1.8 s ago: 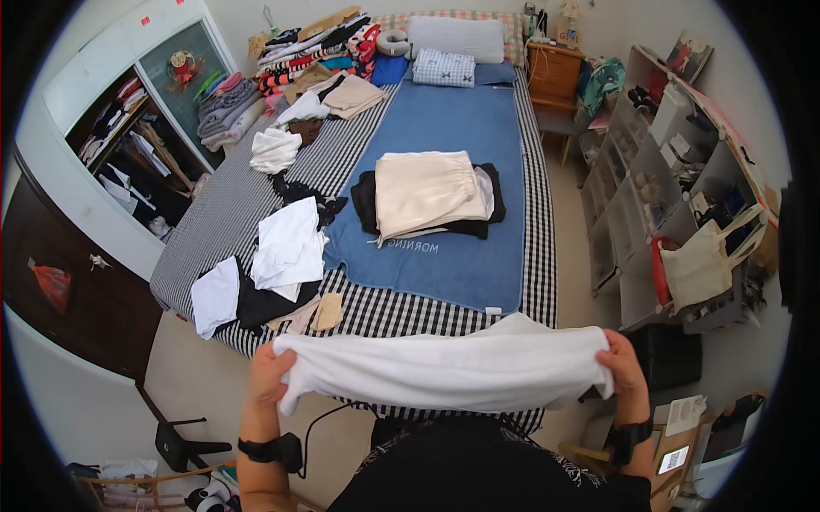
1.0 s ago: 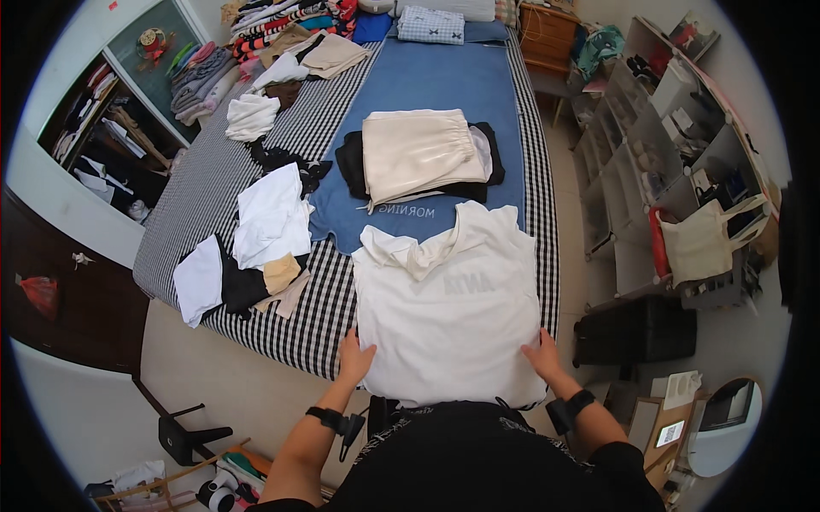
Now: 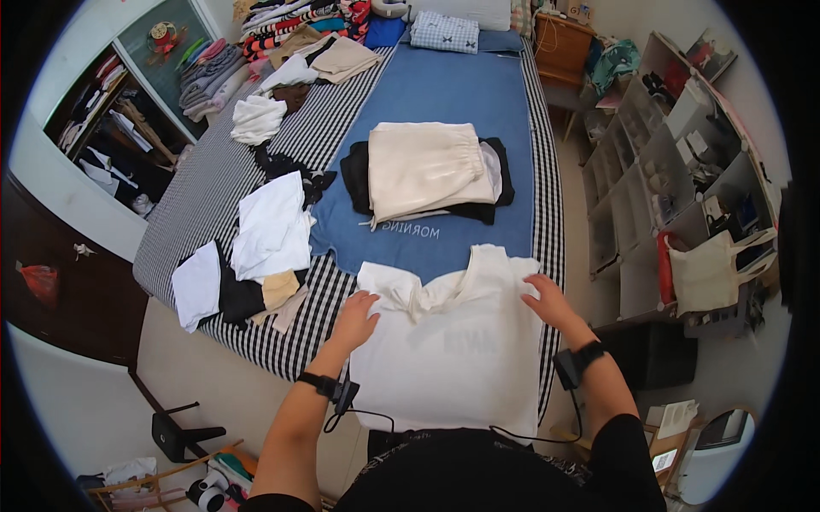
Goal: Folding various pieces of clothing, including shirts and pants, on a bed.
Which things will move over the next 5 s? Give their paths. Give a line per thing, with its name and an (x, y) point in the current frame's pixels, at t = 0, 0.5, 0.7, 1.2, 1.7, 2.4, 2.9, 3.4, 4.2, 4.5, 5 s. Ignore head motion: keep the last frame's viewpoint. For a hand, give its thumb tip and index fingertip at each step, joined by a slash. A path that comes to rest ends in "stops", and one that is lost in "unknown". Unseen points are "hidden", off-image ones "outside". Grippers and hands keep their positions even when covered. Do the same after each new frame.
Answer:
white ANTA T-shirt: (446, 348) (444, 343) (445, 331) (443, 335) (444, 337) (448, 334) stops
left hand: (374, 314)/(376, 296) (387, 270)/(388, 264) (364, 261)/(362, 261) (353, 292)/(352, 281) (348, 294)/(342, 290) (369, 302)/(369, 285) (376, 326)/(366, 320) (373, 320)/(367, 304) (360, 381)/(352, 373) (365, 409)/(356, 401) (365, 406)/(362, 402)
right hand: (524, 298)/(526, 281) (507, 253)/(506, 246) (518, 250)/(520, 244) (538, 287)/(543, 280) (543, 297)/(546, 293) (521, 307)/(523, 294) (528, 329)/(536, 318) (524, 273)/(522, 261) (530, 397)/(543, 380) (521, 434)/(522, 429) (534, 436)/(529, 432)

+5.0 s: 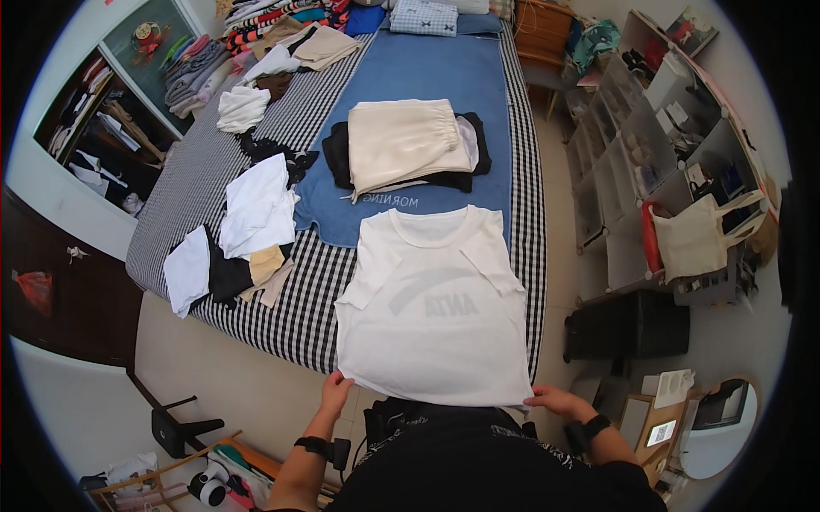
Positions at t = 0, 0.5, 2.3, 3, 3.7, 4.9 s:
white ANTA T-shirt: (433, 305) (433, 308) (432, 283) (426, 201) (426, 296) (456, 287)
left hand: (353, 381)/(349, 378) (339, 384)/(343, 376) (361, 235)/(354, 229) (312, 226)/(318, 204) (338, 334)/(333, 317) (451, 296)/(448, 263)
right hand: (524, 404)/(519, 401) (541, 380)/(529, 378) (491, 232)/(492, 219) (545, 224)/(547, 213) (477, 335)/(475, 322) (494, 264)/(474, 271)

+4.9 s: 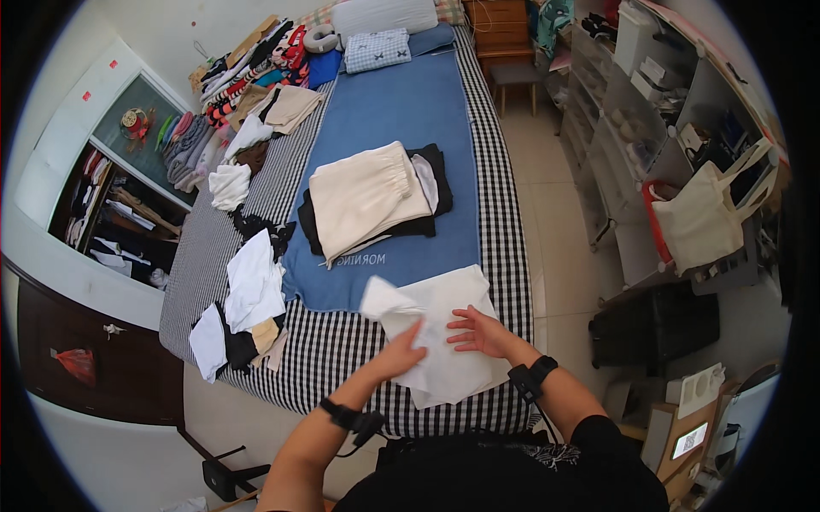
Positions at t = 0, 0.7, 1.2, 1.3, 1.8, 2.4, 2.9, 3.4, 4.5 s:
white ANTA T-shirt: (438, 333) (449, 332) (451, 334) (454, 334) (376, 358) (354, 363) (293, 372) stops
white graphic T-shirt: (252, 275) (252, 275) (252, 275) (252, 275) (252, 275) (252, 275) (252, 275) (249, 272) (369, 371)
left hand: (422, 349)/(418, 316) (423, 366)/(410, 354) (428, 383)/(418, 370) (429, 385)/(424, 377) (318, 371)/(318, 363) (337, 383)/(326, 376) (260, 349)/(244, 335) (236, 303)/(235, 296) (311, 348)/(314, 321)
right hand: (468, 308)/(452, 315) (486, 362)/(486, 347) (496, 351)/(505, 331) (490, 322)/(500, 300) (460, 323)/(469, 311) (402, 341)/(406, 327) (380, 362)/(384, 347) (425, 363)/(430, 358) (391, 337)/(388, 322)

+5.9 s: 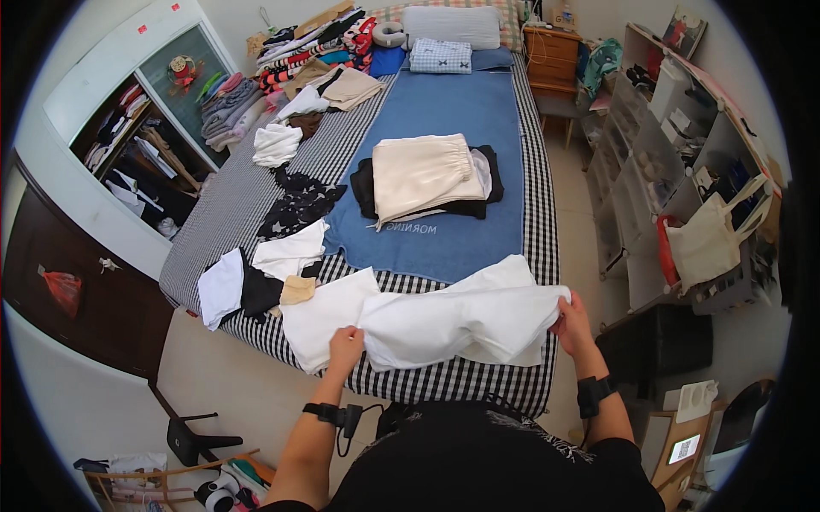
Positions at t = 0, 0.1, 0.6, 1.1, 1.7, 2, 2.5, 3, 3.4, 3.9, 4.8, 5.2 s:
white graphic T-shirt: (461, 321) (460, 323) (458, 324) (455, 315) (437, 272) (433, 275) (428, 272) (449, 306) (450, 298) (446, 279) (445, 278) (441, 285)
left hand: (359, 332)/(356, 332) (366, 337)/(363, 336) (382, 368)/(389, 356) (344, 320)/(351, 318) (203, 213)/(206, 198) (129, 203)/(148, 187) (23, 240)/(30, 195) (350, 207)/(349, 213) (372, 227)/(370, 228) (398, 224)/(404, 217) (388, 288)/(390, 262) (340, 253)/(342, 257)
right hand: (561, 297)/(556, 289) (558, 305)/(555, 297) (553, 342)/(548, 314) (568, 282)/(565, 270) (656, 140)/(645, 137) (730, 159)/(720, 139) unknown

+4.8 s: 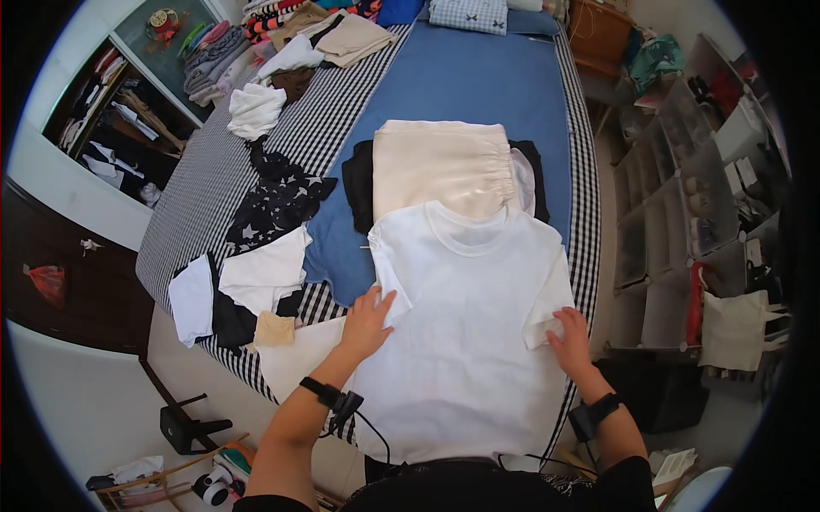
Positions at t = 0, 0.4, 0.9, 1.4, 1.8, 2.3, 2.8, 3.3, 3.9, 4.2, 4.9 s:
white graphic T-shirt: (461, 333) (455, 336) (462, 335) (469, 337) (462, 334) (461, 328) (463, 330) (461, 341) (460, 351) (459, 367) (463, 397)
left hand: (388, 327)/(393, 296) (329, 273)/(332, 276) (388, 284)/(380, 267) (405, 300)/(410, 279) (435, 317)/(434, 301) (502, 320)/(500, 304) (484, 303)/(479, 305) (360, 398)/(352, 382) (370, 447)/(368, 435) (354, 453)/(356, 442) (345, 481)/(350, 469)
right hand: (552, 334)/(558, 316) (525, 339)/(538, 311) (539, 331)/(542, 317) (605, 299)/(600, 294) (523, 332)/(519, 321) (541, 273)/(537, 253) (536, 266)/(543, 249) (543, 421)/(556, 401) (534, 458)/(532, 443) (540, 467)/(540, 450) (545, 501)/(541, 487)

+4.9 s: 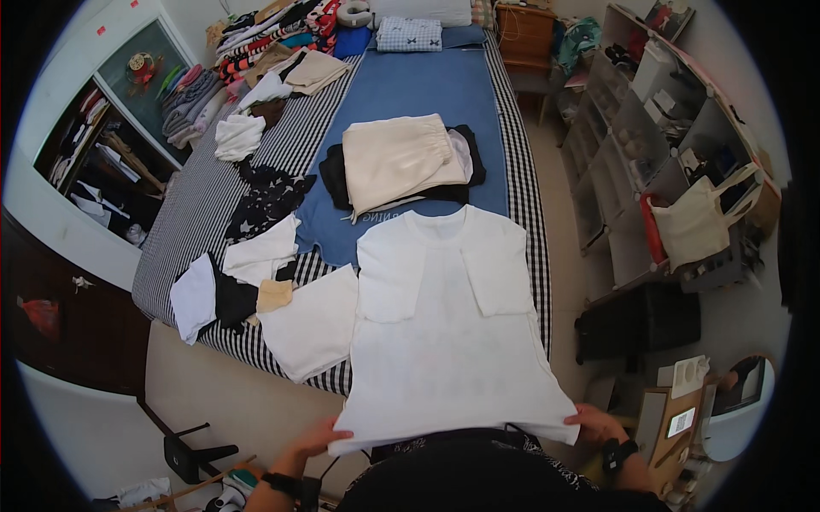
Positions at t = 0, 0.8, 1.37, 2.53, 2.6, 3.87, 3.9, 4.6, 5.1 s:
white graphic T-shirt: (448, 326) (444, 280) (445, 279) (456, 180) (463, 182) (459, 286) stops
left hand: (354, 433)/(357, 424) (359, 245)/(358, 246) (348, 245)/(342, 242) (362, 199)/(364, 188) (351, 207)/(358, 193) (358, 314)/(366, 304) (360, 305)/(366, 294) (368, 276)/(356, 256) (378, 301)/(370, 272)
right hand: (561, 424)/(553, 415) (540, 234)/(540, 234) (534, 230)/(539, 221) (559, 199)/(560, 188) (571, 206)/(573, 197) (553, 338)/(547, 327) (554, 331)/(549, 319) (533, 275)/(537, 255) (486, 311)/(482, 288)

